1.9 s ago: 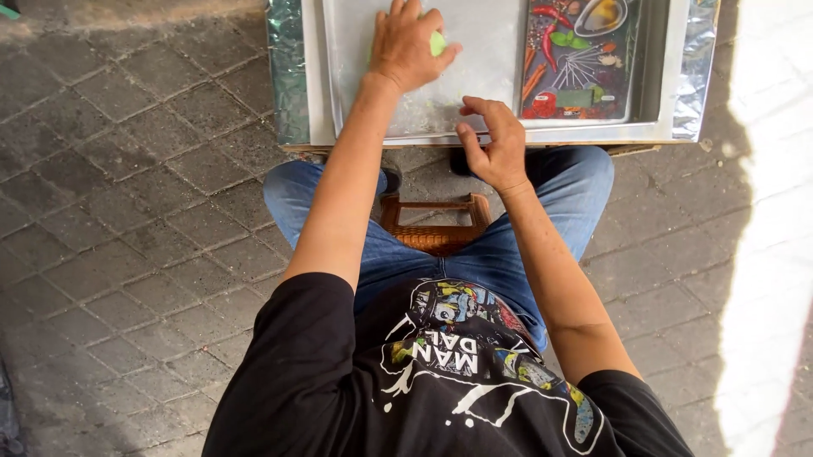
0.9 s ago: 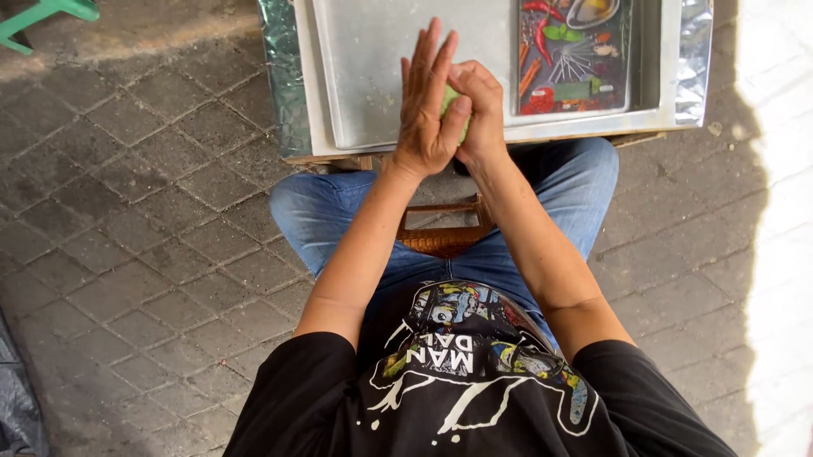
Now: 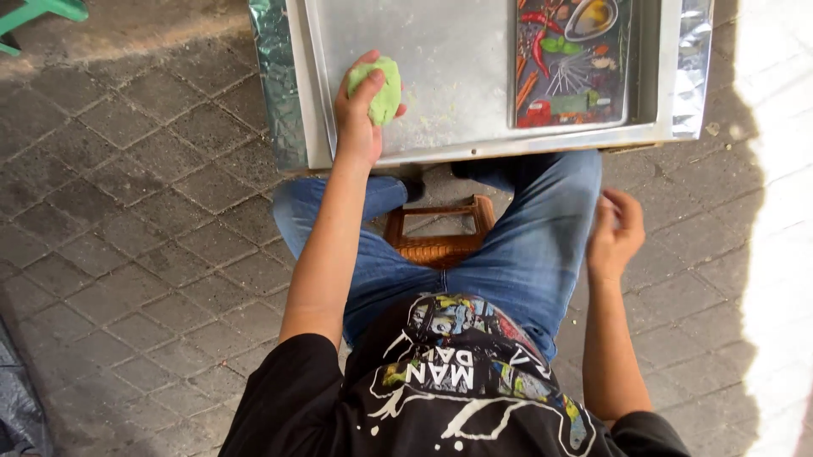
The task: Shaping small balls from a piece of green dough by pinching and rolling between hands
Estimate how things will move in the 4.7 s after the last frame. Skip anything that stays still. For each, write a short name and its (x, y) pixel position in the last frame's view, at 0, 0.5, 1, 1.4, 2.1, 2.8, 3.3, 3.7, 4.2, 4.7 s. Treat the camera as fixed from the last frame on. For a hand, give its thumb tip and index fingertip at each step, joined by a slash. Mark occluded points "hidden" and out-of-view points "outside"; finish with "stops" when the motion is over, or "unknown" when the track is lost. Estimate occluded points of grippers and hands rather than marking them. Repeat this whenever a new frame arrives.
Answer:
large lump of green dough: (377, 90) (381, 233) (363, 204) (407, 92) (434, 93) (386, 78) (404, 80) (393, 83) stops
small piece of green dough: hidden hidden hidden hidden hidden (542, 54) (546, 58) (494, 94) (490, 93) (515, 90)
left hand: (382, 75)/(379, 57) (394, 241)/(382, 206) (378, 211)/(363, 188) (400, 65)/(401, 65) (439, 82)/(433, 74) (401, 67)/(385, 52) (425, 83)/(409, 61) (500, 100)/(496, 66) (481, 96)/(488, 81) (390, 69)/(392, 59)
right hand: (600, 202)/(596, 197) (635, 192)/(628, 191) (640, 186)/(635, 183) (609, 149)/(602, 146) (447, 102)/(456, 97) (543, 53)/(554, 60) (559, 46)/(577, 51) (495, 102)/(498, 91) (485, 105)/(489, 90) (514, 92)/(513, 84)

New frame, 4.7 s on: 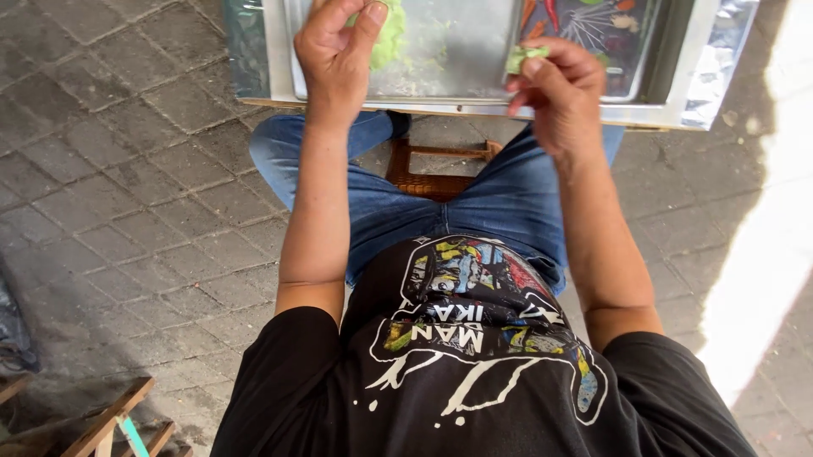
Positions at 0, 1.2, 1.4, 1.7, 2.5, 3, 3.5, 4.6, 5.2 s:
small piece of green dough: (525, 58) (575, 19) (525, 35) (482, 64) (471, 74) (467, 79) (467, 83) (471, 85) (485, 79)
left hand: (376, 9)/outside (376, 34)/outside (450, 57)/(455, 32) (478, 65)/(480, 51) (464, 72)/(462, 72) (468, 92)/(461, 75) (467, 96)/(468, 70) (459, 91)/(463, 72) (463, 88)/(467, 69)
right hand: (523, 62)/(523, 51) (568, 31)/(593, 24) (535, 34)/(539, 32) (486, 71)/(488, 57) (467, 80)/(469, 57) (481, 74)/(465, 67) (478, 83)/(478, 87) (480, 86)/(463, 99) (473, 79)/(467, 101)

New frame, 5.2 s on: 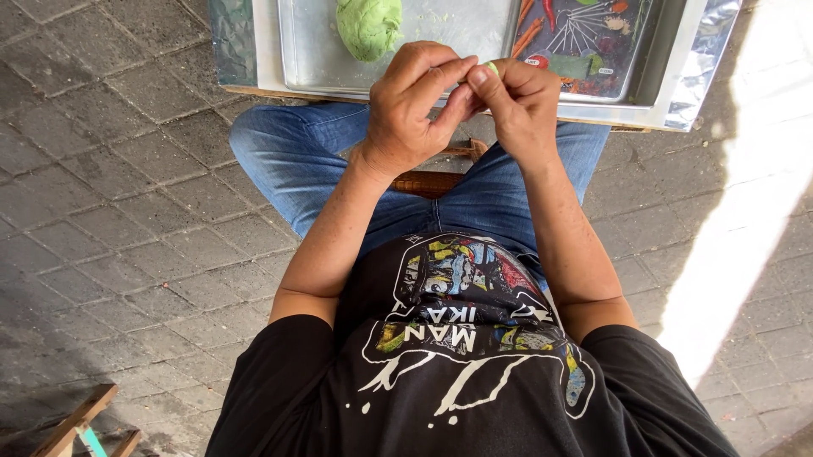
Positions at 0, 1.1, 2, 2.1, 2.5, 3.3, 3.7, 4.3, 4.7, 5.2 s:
small piece of green dough: (488, 70) (470, 67) (463, 85) (468, 83) (460, 74) (461, 96) (462, 89) (463, 79) (474, 67) (465, 82)
left hand: (467, 78)/(471, 58) (455, 85)/(463, 63) (457, 82)/(465, 67) (453, 81)/(461, 68) (459, 79)/(456, 64) (454, 82)/(467, 66) (456, 81)/(465, 68) (462, 84)/(463, 60) (453, 77)/(465, 53) (464, 85)/(466, 65)
right hand: (474, 70)/(466, 93) (464, 78)/(458, 107) (479, 73)/(468, 106) (493, 71)/(466, 109) (475, 59)/(464, 104) (465, 81)/(454, 108) (479, 75)/(462, 111) (475, 69)/(470, 113) (464, 66)/(456, 104) (478, 67)/(461, 101)

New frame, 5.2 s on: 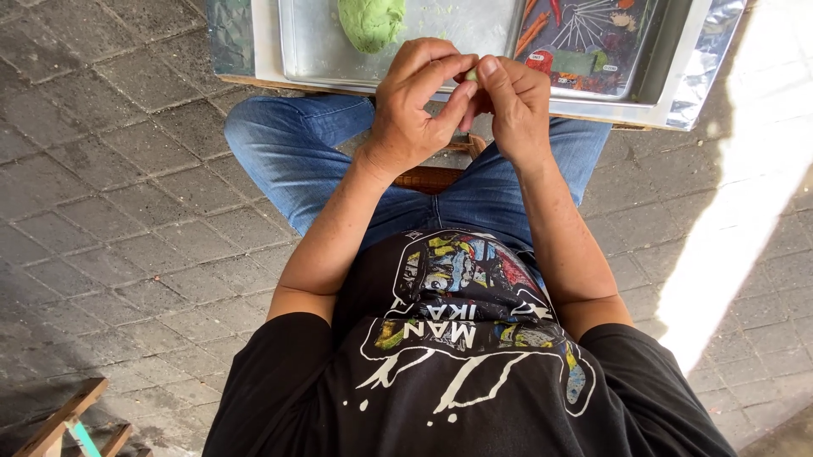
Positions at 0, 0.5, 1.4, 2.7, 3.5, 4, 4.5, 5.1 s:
small piece of green dough: (471, 75) (474, 75) (477, 67) (432, 46) (447, 49) (472, 64) (477, 71) (476, 82)
left hand: (470, 78)/(473, 58) (469, 78)/(476, 57) (468, 71)/(474, 56) (434, 62)/(437, 29) (446, 60)/(451, 33) (455, 66)/(477, 49) (470, 78)/(478, 58) (483, 101)/(486, 64)
right hand: (484, 60)/(466, 95) (491, 64)/(469, 97) (485, 64)/(467, 91) (567, 90)/(582, 94) (576, 111)/(594, 95) (467, 75)/(463, 60) (488, 74)/(471, 50) (483, 87)/(487, 75)

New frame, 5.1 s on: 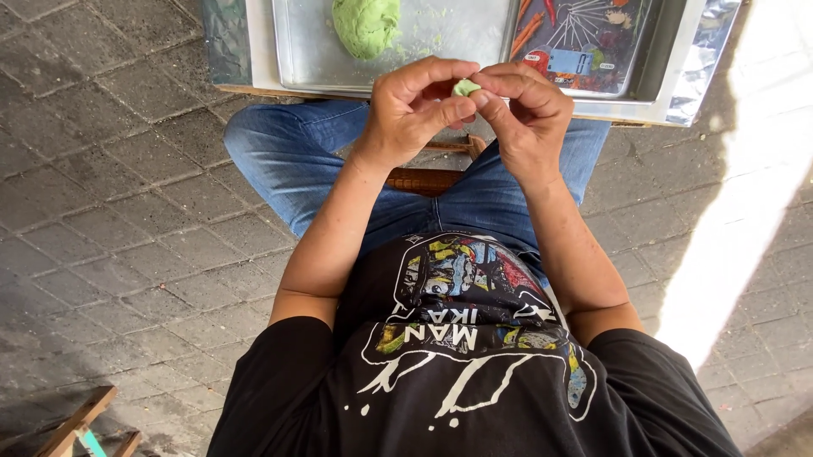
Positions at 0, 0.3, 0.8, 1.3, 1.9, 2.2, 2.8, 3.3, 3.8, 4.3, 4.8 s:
small piece of green dough: (466, 88) (454, 89) (456, 89) (457, 103) (468, 94) (468, 97) (464, 95) (463, 97) (466, 84) (462, 107) (474, 97)
left hand: (473, 106)/(474, 70) (459, 79)/(457, 86) (459, 94)/(457, 91) (445, 91)/(458, 91) (443, 90)/(466, 73) (462, 110)/(465, 89) (466, 111)/(465, 89) (452, 103)/(459, 91) (459, 108)/(457, 72) (466, 118)/(468, 88) (462, 100)/(473, 80)
right hand: (474, 92)/(477, 80) (444, 109)/(461, 81) (461, 104)/(461, 86) (462, 105)/(466, 89) (474, 94)/(483, 75) (474, 101)/(478, 84) (475, 93)/(478, 88) (465, 102)/(465, 104) (475, 93)/(463, 95) (473, 109)/(462, 126) (465, 107)/(479, 82)

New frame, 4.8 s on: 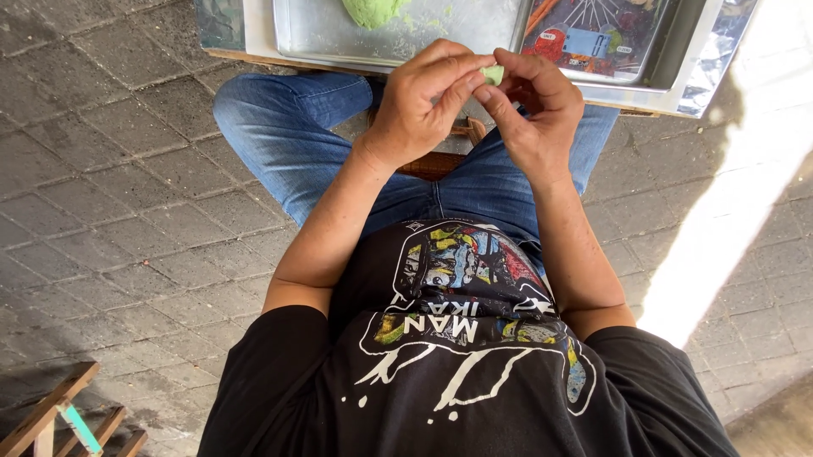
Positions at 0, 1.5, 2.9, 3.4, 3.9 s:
small piece of green dough: (492, 75) (473, 60) outside outside outside
left hand: (480, 77)/(493, 56) (470, 74)/(463, 75) unknown
right hand: (480, 85)/(497, 58) (489, 62)/(483, 75) (404, 13)/(419, 16) (389, 5)/(412, 6) (496, 1)/(482, 10)

